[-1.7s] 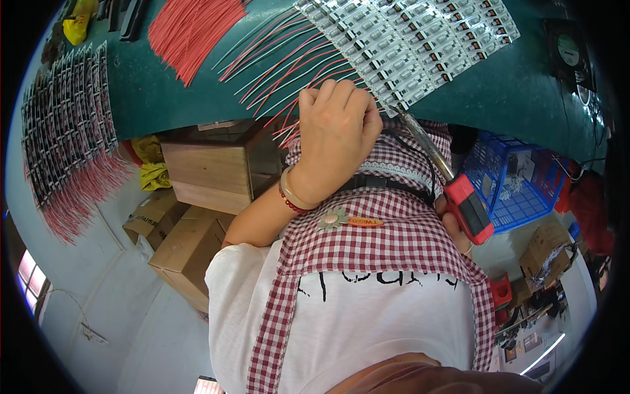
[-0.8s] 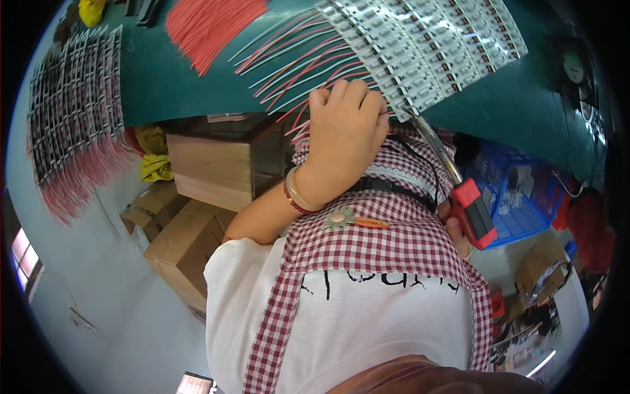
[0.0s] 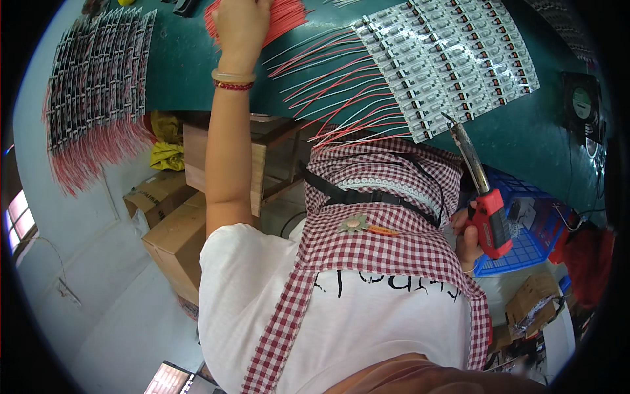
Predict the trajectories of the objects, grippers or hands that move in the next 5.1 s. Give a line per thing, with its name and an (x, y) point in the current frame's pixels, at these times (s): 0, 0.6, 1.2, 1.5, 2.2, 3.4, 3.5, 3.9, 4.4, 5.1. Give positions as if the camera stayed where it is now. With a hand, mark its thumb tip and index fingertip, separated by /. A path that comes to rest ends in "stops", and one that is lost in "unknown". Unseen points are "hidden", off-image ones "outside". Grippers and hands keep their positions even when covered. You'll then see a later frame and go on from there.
red soldering gun: (488, 202) (487, 199) (475, 212) (469, 212) (466, 218) (563, 139) (561, 103) (536, 122) (535, 130) hidden
left hand: outside outside (391, 130)/(393, 127) (399, 140)/(402, 136) unknown
right hand: (467, 231)/(471, 200) (468, 228)/(465, 202) (459, 240)/(458, 207) (451, 236)/(450, 222) (442, 228)/(444, 228) (553, 172)/(539, 134) (555, 133)/(539, 103) (528, 146)/(515, 123) (527, 155)/(514, 134) unknown

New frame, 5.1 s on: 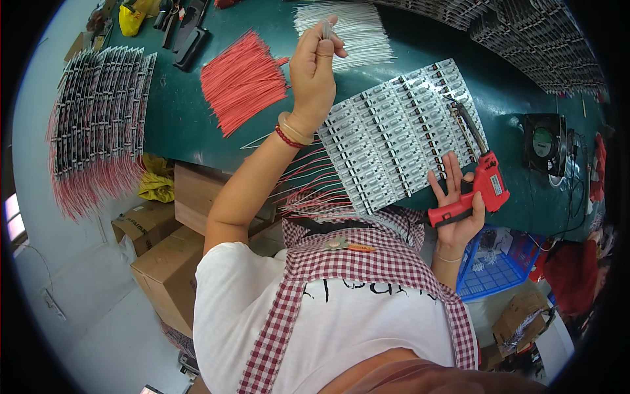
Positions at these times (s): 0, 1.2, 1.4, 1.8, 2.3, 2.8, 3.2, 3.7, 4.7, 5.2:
red soldering gun: hidden (506, 180) (491, 181) (439, 159) (436, 168) (448, 171) (449, 179) (438, 185) (439, 198) (438, 201)
bunch of white wires: (327, 32) (349, 58) (350, 94) (293, 117) (296, 116) (299, 117) (296, 122) (305, 130) (309, 141) (310, 142)
left hand: (330, 38)/(339, 25) (346, 60)/(352, 53) (345, 96)/(350, 89) (344, 117)/(357, 107) (347, 121)/(358, 110) (352, 123)/(357, 114) (352, 125)/(364, 113) (357, 137)/(363, 125) (361, 147)/(369, 134) (362, 147)/(369, 133)

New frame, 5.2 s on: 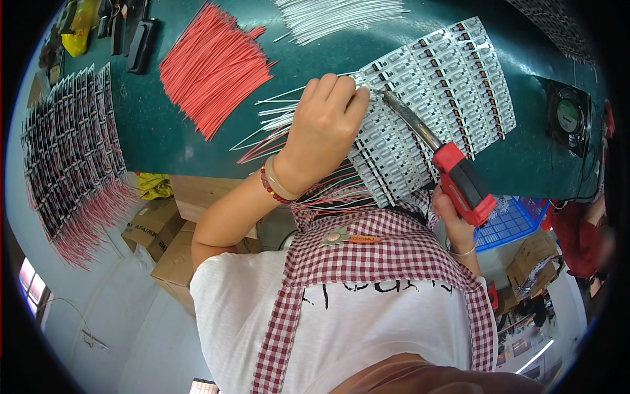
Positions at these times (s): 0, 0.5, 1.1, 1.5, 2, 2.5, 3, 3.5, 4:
red soldering gun: (451, 163) (469, 167) (453, 167) (462, 170) (448, 160) (451, 162) (444, 159) (469, 161) (452, 163)
bunch of white wires: (289, 117) (286, 102) (292, 120) (287, 113) (284, 113) (292, 112) (291, 115) (285, 110) (288, 128)
right hand: (430, 199)/(433, 185) (451, 204)/(451, 169) (431, 199)/(434, 188) (439, 204)/(447, 172) (427, 194)/(434, 173) (428, 195)/(432, 181) (424, 193)/(427, 179) (454, 199)/(450, 162) (434, 200)/(436, 171)

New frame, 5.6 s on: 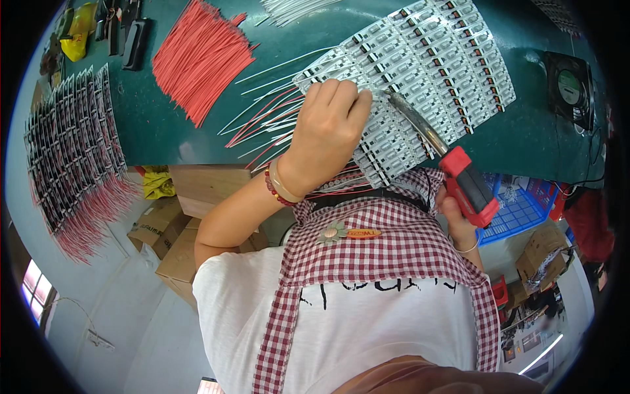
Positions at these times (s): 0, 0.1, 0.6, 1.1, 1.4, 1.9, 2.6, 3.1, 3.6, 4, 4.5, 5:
red soldering gun: (457, 165) (461, 168) (451, 163) (473, 171) (462, 174) (455, 175) (462, 183) (462, 186) (464, 189) (455, 179) (461, 183) (461, 188)
bunch of white wires: (291, 129) (291, 129) (289, 127) (287, 119) (295, 127) (296, 133) (301, 136) (302, 141) (303, 135) (301, 133) (300, 128) (307, 141)
left hand: (356, 111)/(368, 95) (356, 109)/(368, 95) (355, 114)/(361, 97) (353, 107)/(364, 92) (359, 119)/(373, 102) (358, 118)/(372, 104) (365, 128)/(380, 111) (368, 125)/(380, 110) (368, 129)/(381, 114) (365, 124)/(378, 111) (366, 123)/(378, 109) (374, 138)/(383, 118)
right hand: (434, 196)/(438, 182) (437, 199)/(443, 178) (432, 196)/(434, 179) (455, 209)/(452, 167) (441, 207)/(439, 195) (435, 205)/(436, 194) (440, 213)/(439, 200) (440, 215)/(439, 206) (442, 219)/(440, 208) (434, 210)/(434, 196) (439, 215)/(439, 200) (440, 219)/(438, 210)

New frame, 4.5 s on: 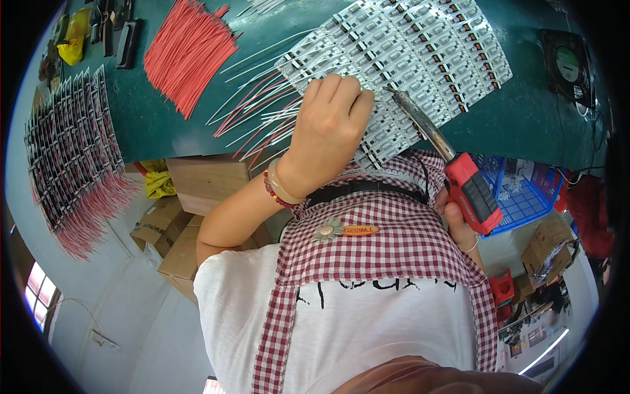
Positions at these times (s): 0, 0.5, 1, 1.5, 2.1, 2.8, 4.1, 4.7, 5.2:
red soldering gun: (462, 172) (462, 178) (461, 179) (453, 173) (575, 217) (519, 178) (464, 192) stops
bunch of white wires: (289, 117) (296, 129) (295, 130) (294, 131) (286, 128) (297, 144) (303, 157) stops
left hand: (357, 110)/(369, 95) (365, 125)/(374, 104) (362, 117)/(374, 103) (361, 115)/(372, 101) (353, 122)/(363, 104) (368, 126)/(378, 110) (371, 130)/(384, 119) (373, 133)/(379, 121) (374, 126)/(382, 119)
right hand: (439, 206)/(438, 190) (440, 210)/(439, 201) (436, 207)/(439, 197) (430, 203)/(435, 193) (554, 230)/(558, 189) (499, 207)/(498, 171) (443, 218)/(442, 207) stops

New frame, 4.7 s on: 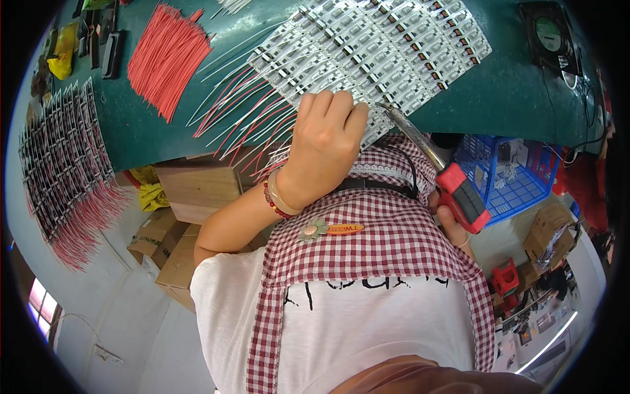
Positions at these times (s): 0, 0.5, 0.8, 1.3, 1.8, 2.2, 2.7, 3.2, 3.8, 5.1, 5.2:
red soldering gun: (453, 180) (456, 181) (456, 184) (448, 183) (448, 180) (456, 180) (453, 182) (452, 185) (509, 147) (512, 122) (513, 120)
bunch of white wires: (285, 153) (285, 153) (288, 154) (291, 149) (290, 147) (291, 144) (292, 138) (297, 135) hidden hidden hidden
bunch of red wires: hidden hidden hidden hidden hidden hidden hidden hidden (161, 41) (106, 54) (105, 80)
left hand: (355, 124)/(360, 112) (355, 117)/(362, 109) (356, 124)/(367, 113) (360, 127)/(367, 116) (359, 118)/(365, 114) (359, 117)/(366, 113) (363, 116)/(366, 113) (366, 114)/(367, 108) (184, 41)/(176, 34) (117, 55)/(122, 41) (107, 79)/(109, 57)
right hand: (430, 207)/(432, 200) (434, 209)/(434, 200) (435, 211)/(433, 203) (429, 209)/(431, 202) (426, 208)/(429, 199) (432, 212)/(432, 203) (435, 212)/(433, 201) (432, 211)/(431, 200) (497, 183)/(486, 151) (504, 162)/(487, 129) (504, 160)/(486, 127)

